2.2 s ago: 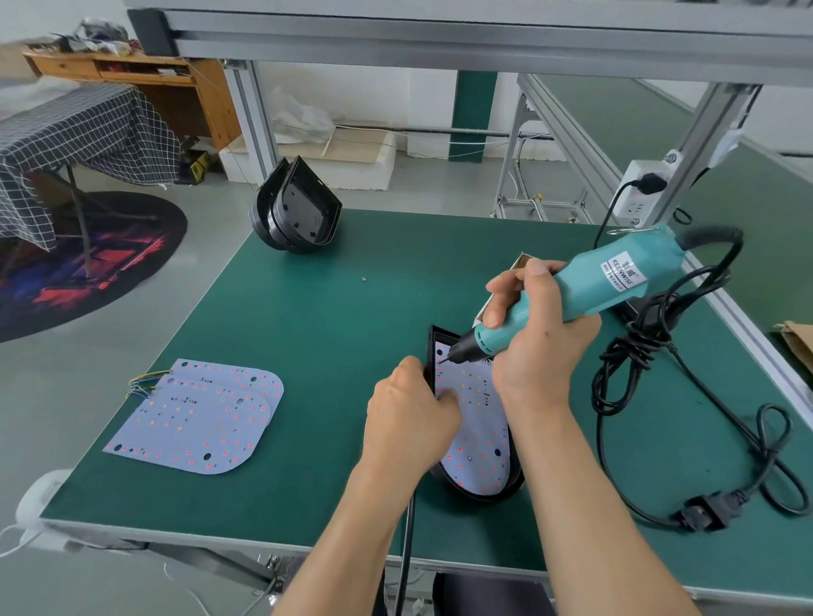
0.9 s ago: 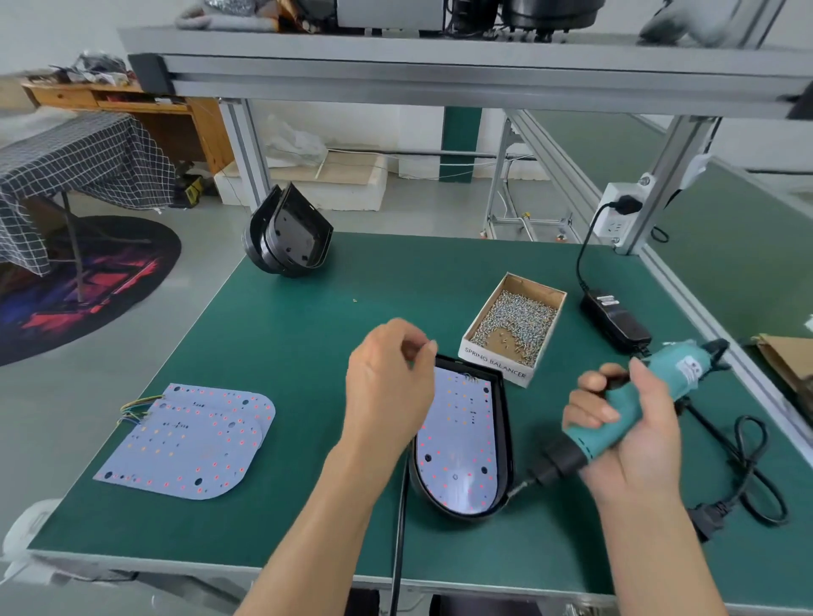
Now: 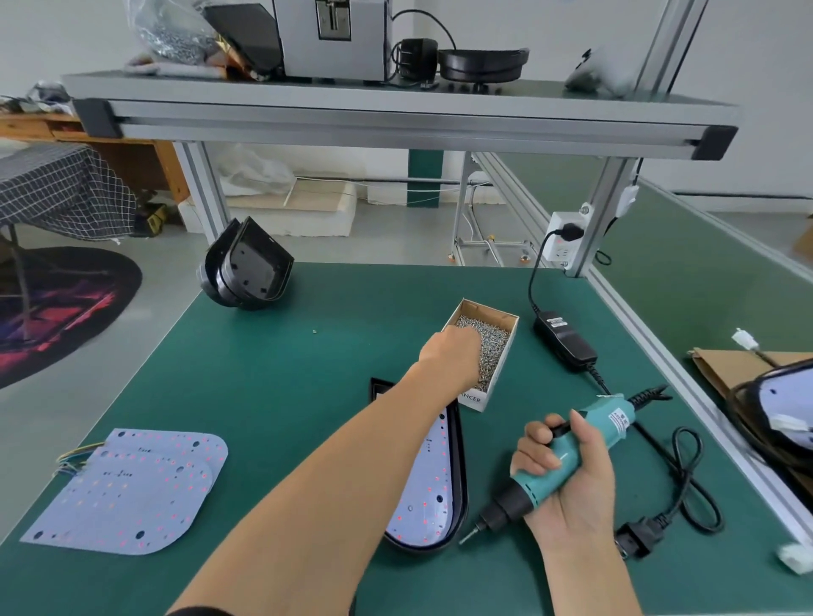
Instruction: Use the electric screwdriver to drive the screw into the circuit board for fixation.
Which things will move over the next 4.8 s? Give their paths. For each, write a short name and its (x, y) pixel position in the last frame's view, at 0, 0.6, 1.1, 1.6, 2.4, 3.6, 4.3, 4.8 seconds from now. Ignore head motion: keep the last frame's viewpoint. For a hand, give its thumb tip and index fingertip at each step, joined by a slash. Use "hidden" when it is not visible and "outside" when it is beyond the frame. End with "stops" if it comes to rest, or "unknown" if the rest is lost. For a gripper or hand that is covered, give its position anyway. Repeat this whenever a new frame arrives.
teal electric screwdriver: (561, 460) (576, 446) (575, 444) (573, 447) (567, 440) (569, 367) (555, 367) (553, 367)
small silver screw: hidden (446, 451) (447, 490) (450, 493) (439, 483) (444, 427) stops
left hand: (456, 363)/(463, 361) (441, 452)/(443, 468) (437, 488)/(446, 492) (439, 492)/(449, 491) (458, 486)/(448, 465) (394, 443)/(373, 451) stops
right hand: (565, 412)/(556, 425) (589, 400)/(574, 411) (598, 395)/(583, 407) (591, 396)/(581, 411) (585, 390)/(573, 404) (543, 338)/(540, 359) (527, 339)/(524, 359) (523, 342)/(523, 354)

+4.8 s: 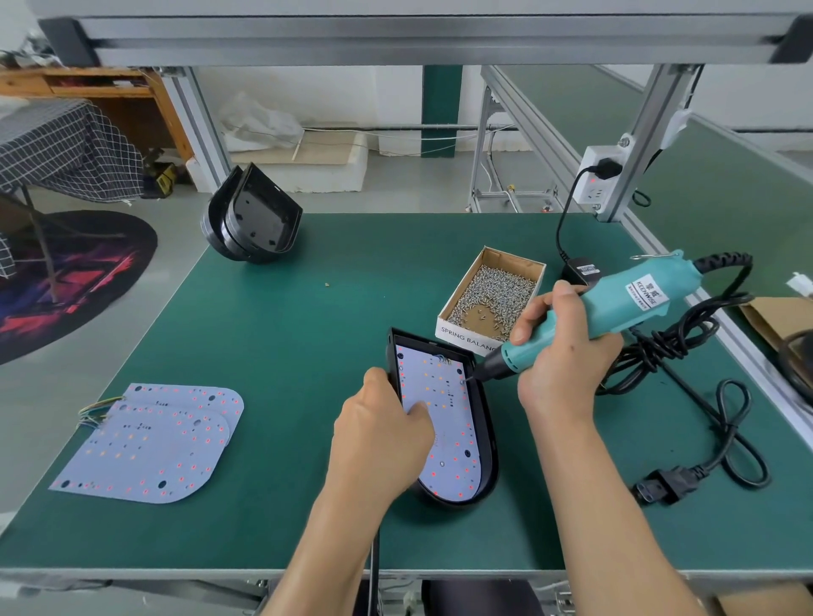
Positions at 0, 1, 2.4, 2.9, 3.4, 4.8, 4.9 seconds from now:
teal electric screwdriver: (589, 314) (580, 311) (563, 382) (595, 443) stops
black lamp housing with LED circuit board: (442, 417) (439, 418) (432, 421) (396, 362) (230, 255) (474, 343) (492, 336)
left hand: (412, 397)/(391, 405) (408, 397)/(386, 408) (401, 397)/(394, 403) (367, 352)/(361, 330) (193, 257)/(200, 227) (437, 322)/(453, 279) (456, 316)/(472, 273)
right hand: (556, 287)/(555, 301) (559, 277)/(544, 284) (545, 381)/(579, 372) (477, 389)/(467, 383) (481, 451)/(486, 436) (536, 316)/(486, 293) (563, 316)/(505, 289)

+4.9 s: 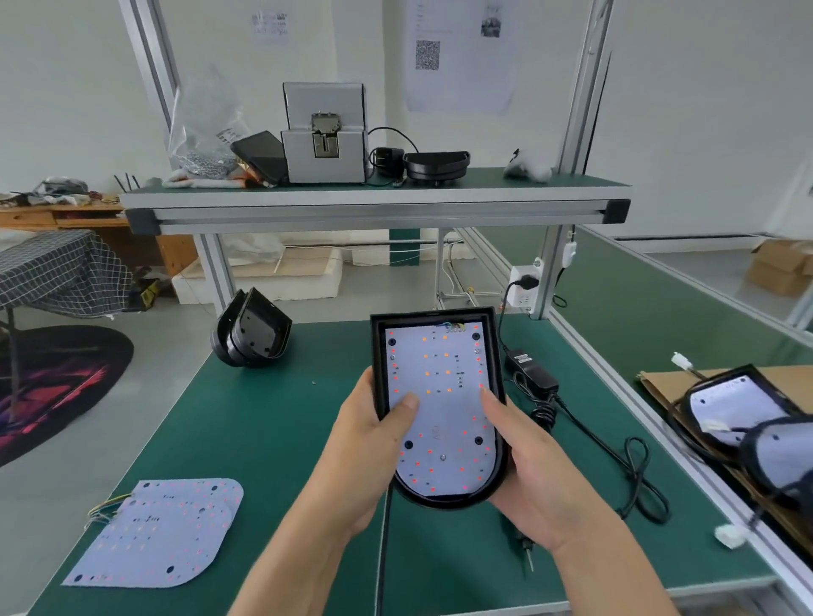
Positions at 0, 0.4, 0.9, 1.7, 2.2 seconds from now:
black lamp housing with LED circuit board: (440, 406) (529, 389) outside outside outside
left hand: (414, 393)/(422, 365) (504, 378)/(503, 350) (787, 416)/(764, 403) outside outside
right hand: (476, 388)/(445, 374) (580, 385)/(524, 372) outside outside outside

